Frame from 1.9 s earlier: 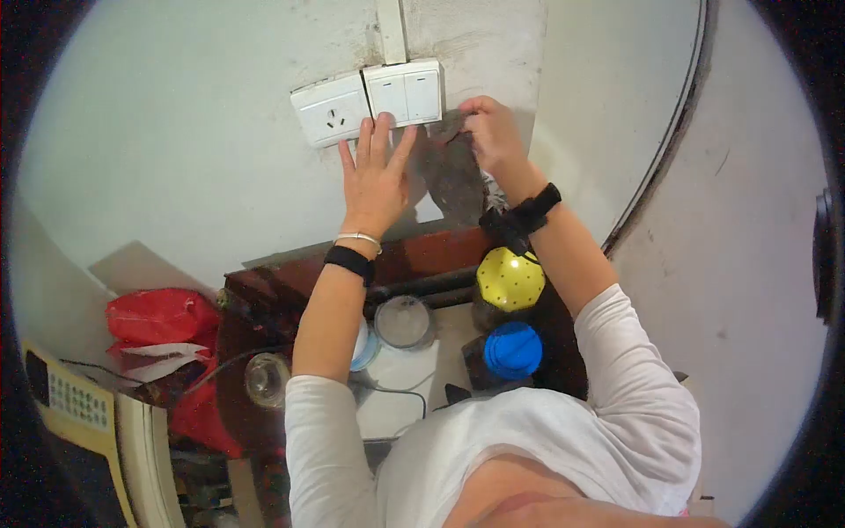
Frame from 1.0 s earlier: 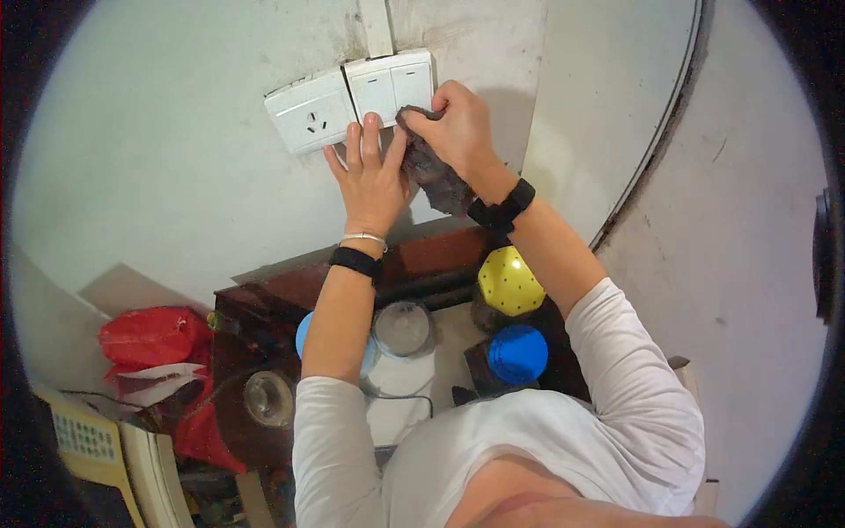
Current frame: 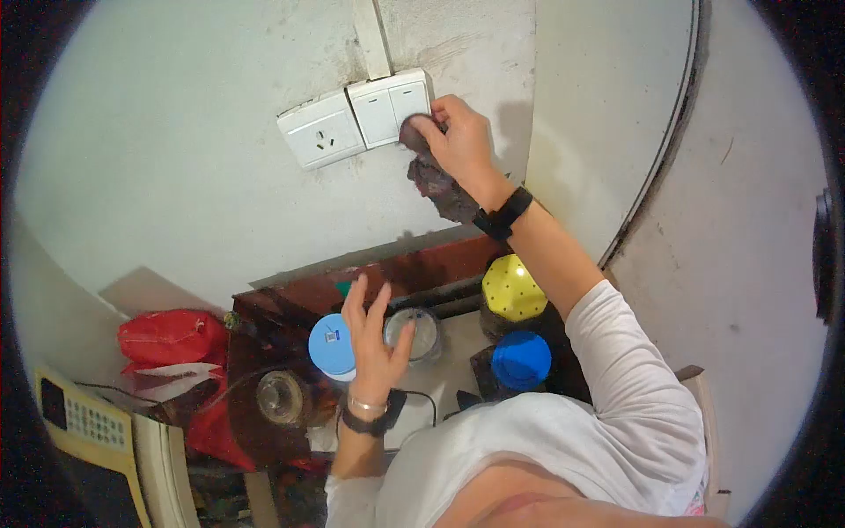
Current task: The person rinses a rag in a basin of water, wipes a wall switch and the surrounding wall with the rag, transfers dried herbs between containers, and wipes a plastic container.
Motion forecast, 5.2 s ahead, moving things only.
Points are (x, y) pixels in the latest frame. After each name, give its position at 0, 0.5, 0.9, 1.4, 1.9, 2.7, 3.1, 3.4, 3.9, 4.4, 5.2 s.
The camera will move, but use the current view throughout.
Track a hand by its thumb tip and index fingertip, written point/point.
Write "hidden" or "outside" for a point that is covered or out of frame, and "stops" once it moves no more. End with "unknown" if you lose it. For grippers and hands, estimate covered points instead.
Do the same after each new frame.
dark gray-brown rag: (433, 174) (420, 175) (426, 178) (437, 179) (449, 147) (451, 163) (445, 171) (429, 183) (424, 171) (449, 199) (408, 171)
left hand: (407, 323)/(387, 285) (390, 373)/(371, 344) (390, 373)/(372, 347) (392, 374)/(377, 349) (389, 376)/(375, 352) (402, 382)/(387, 358) (393, 387)/(378, 366) (400, 393)/(383, 371) (374, 417)/(356, 400) (403, 404)/(387, 385) (390, 414)/(376, 395)
right hand: (421, 117)/(433, 112) (394, 130)/(428, 105) (398, 131)/(430, 102) (429, 123)/(429, 108) (426, 78)/(430, 76) (430, 95)/(435, 96) (428, 104)/(433, 108) (428, 127)/(432, 133) (441, 88)/(445, 89) (446, 125)/(441, 112) (435, 127)/(430, 117)

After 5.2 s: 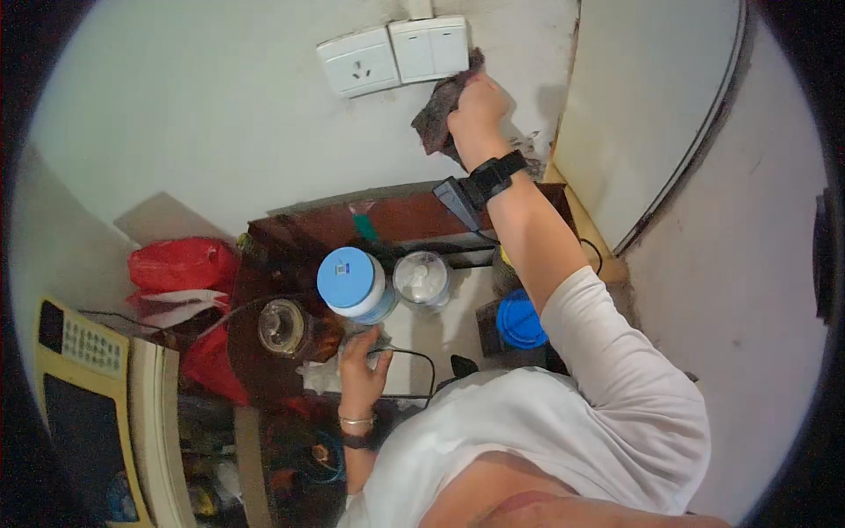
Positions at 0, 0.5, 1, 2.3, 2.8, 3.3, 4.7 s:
dark gray-brown rag: (440, 112) (390, 133) (328, 142) (313, 67) (332, 27) (244, 62) (317, 47)
left hand: (388, 353)/(377, 332) (373, 349)/(362, 330) (369, 313)/(361, 288) (333, 94)/(331, 93) (322, 56)/(324, 47) (246, 81)/(242, 67) (289, 52)/(302, 38)
right hand: (471, 74)/(468, 64) (402, 93)/(404, 93) (335, 96)/(332, 95) (505, 20)/(503, 24) (506, 22)/(504, 27) stops

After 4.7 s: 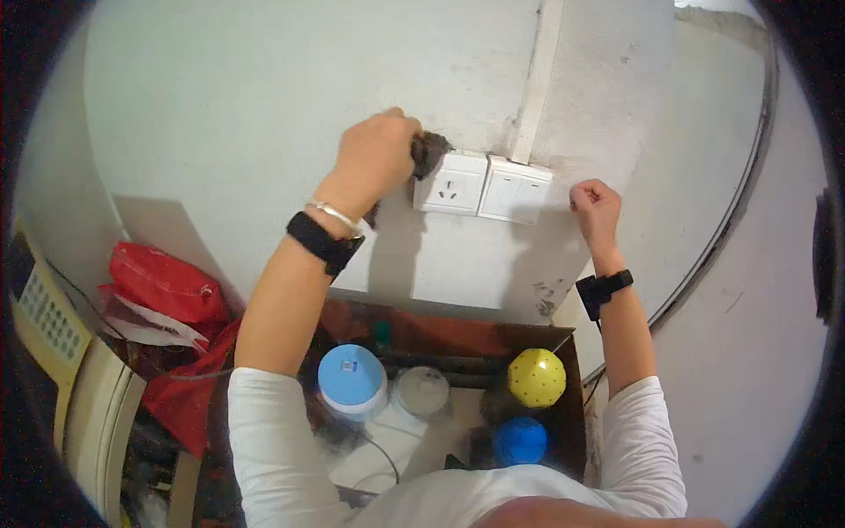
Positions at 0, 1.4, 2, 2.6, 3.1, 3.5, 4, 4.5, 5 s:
dark gray-brown rag: (422, 154) (371, 224) (425, 236) (461, 144) (554, 255) (545, 238) (546, 17) (518, 117) (484, 150)
left hand: (395, 145)/(410, 136) (375, 161)/(384, 154) (413, 228)/(412, 216) (458, 161)/(462, 149) (533, 233)/(546, 218) (533, 256)/(533, 211) (423, 447)/(426, 413) (439, 444)/(448, 411) (443, 459)/(448, 427)
right hand: (575, 189)/(573, 193) (568, 209)/(575, 206) (558, 208)/(568, 208) (561, 209)/(572, 210) (568, 212)/(573, 208) (547, 205)/(539, 181) outside (536, 120)/(543, 108) (501, 157)/(505, 158)

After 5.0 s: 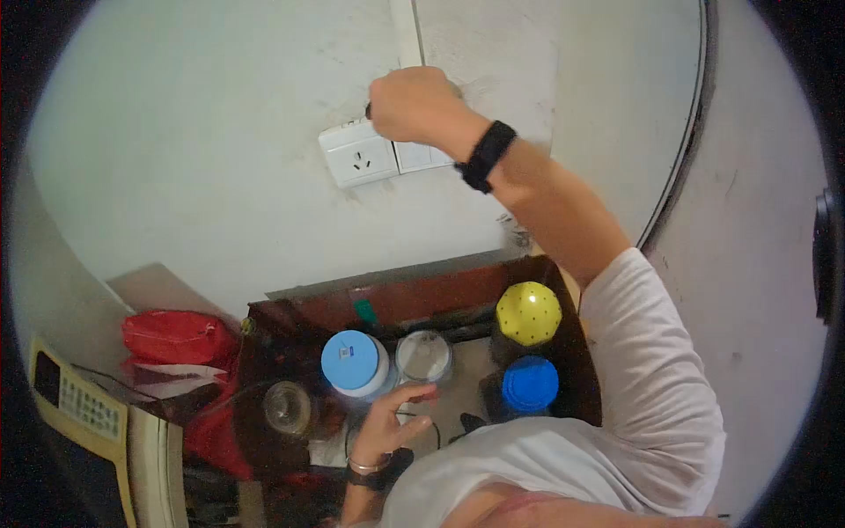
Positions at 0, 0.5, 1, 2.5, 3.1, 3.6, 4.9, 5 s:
dark gray-brown rag: (370, 112) (370, 168) (452, 167) (402, 182) (442, 188) (462, 114) (471, 148) (481, 133)
left hand: (432, 421)/(433, 388) (431, 407)/(426, 373) (437, 245)/(420, 189) (452, 232)/(447, 200) (441, 268)/(436, 238) (454, 218)/(460, 173) (441, 229)/(444, 186) (437, 226)/(449, 186)
right hand: (388, 112)/(396, 110) (388, 166)/(385, 154) (459, 154)/(441, 138) (420, 193)/(418, 187) (452, 187)/(433, 168) (483, 113)/(456, 87) (481, 143)/(473, 119) (490, 128)/(485, 102)

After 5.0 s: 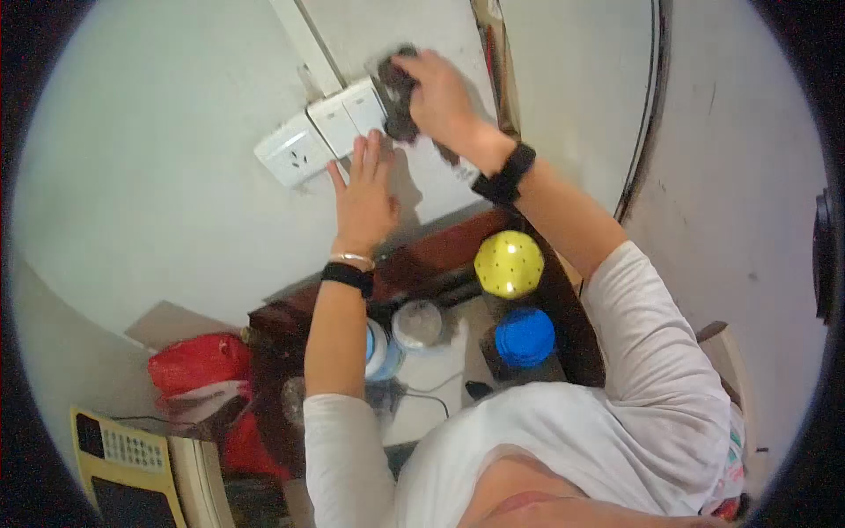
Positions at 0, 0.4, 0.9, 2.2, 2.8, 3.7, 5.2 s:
dark gray-brown rag: (399, 98) (414, 163) (494, 251) (413, 255) (298, 281) (255, 295) (408, 379)
left hand: (389, 199)/(389, 157) (369, 195)/(381, 170) (510, 301)/(464, 257) (400, 269)/(401, 244) (308, 291)/(305, 287) (263, 297)/(261, 301) (437, 388)/(415, 377)
right hand: (406, 90)/(394, 67) (428, 162)/(416, 148) (512, 273)/(490, 243) (560, 297)/(540, 273) (552, 304)/(535, 280) stops

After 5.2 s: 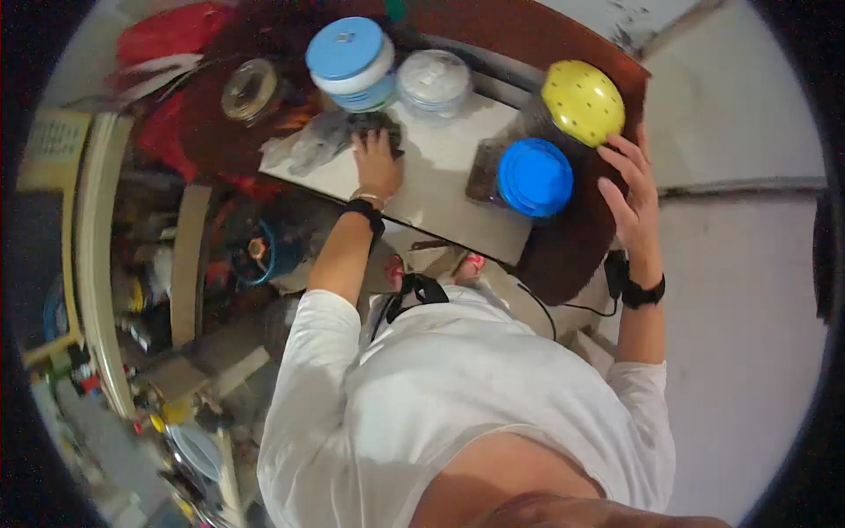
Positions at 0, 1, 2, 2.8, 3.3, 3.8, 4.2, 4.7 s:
dark gray-brown rag: (376, 131) (413, 193) (395, 292) (412, 296) (321, 375) (430, 365) (545, 341) (531, 305)
pale yellow slotted plastic basket: (432, 256) (432, 256) (432, 256) (406, 275) (287, 353) (305, 359) hidden hidden
left hand: (398, 161)/(385, 134) (403, 225)/(410, 213) (405, 293)/(399, 288) (407, 288)/(405, 289) (320, 369)/(319, 365) (363, 328)/(367, 327) (550, 318)/(546, 322) (514, 268)/(501, 261)
right hand: (603, 181)/(603, 153) (603, 187)/(606, 159) (478, 296)/(479, 294) (496, 299)/(494, 297) (479, 314)/(485, 314) (481, 344)/(484, 337) (556, 334)/(550, 323) (537, 298)/(543, 294)

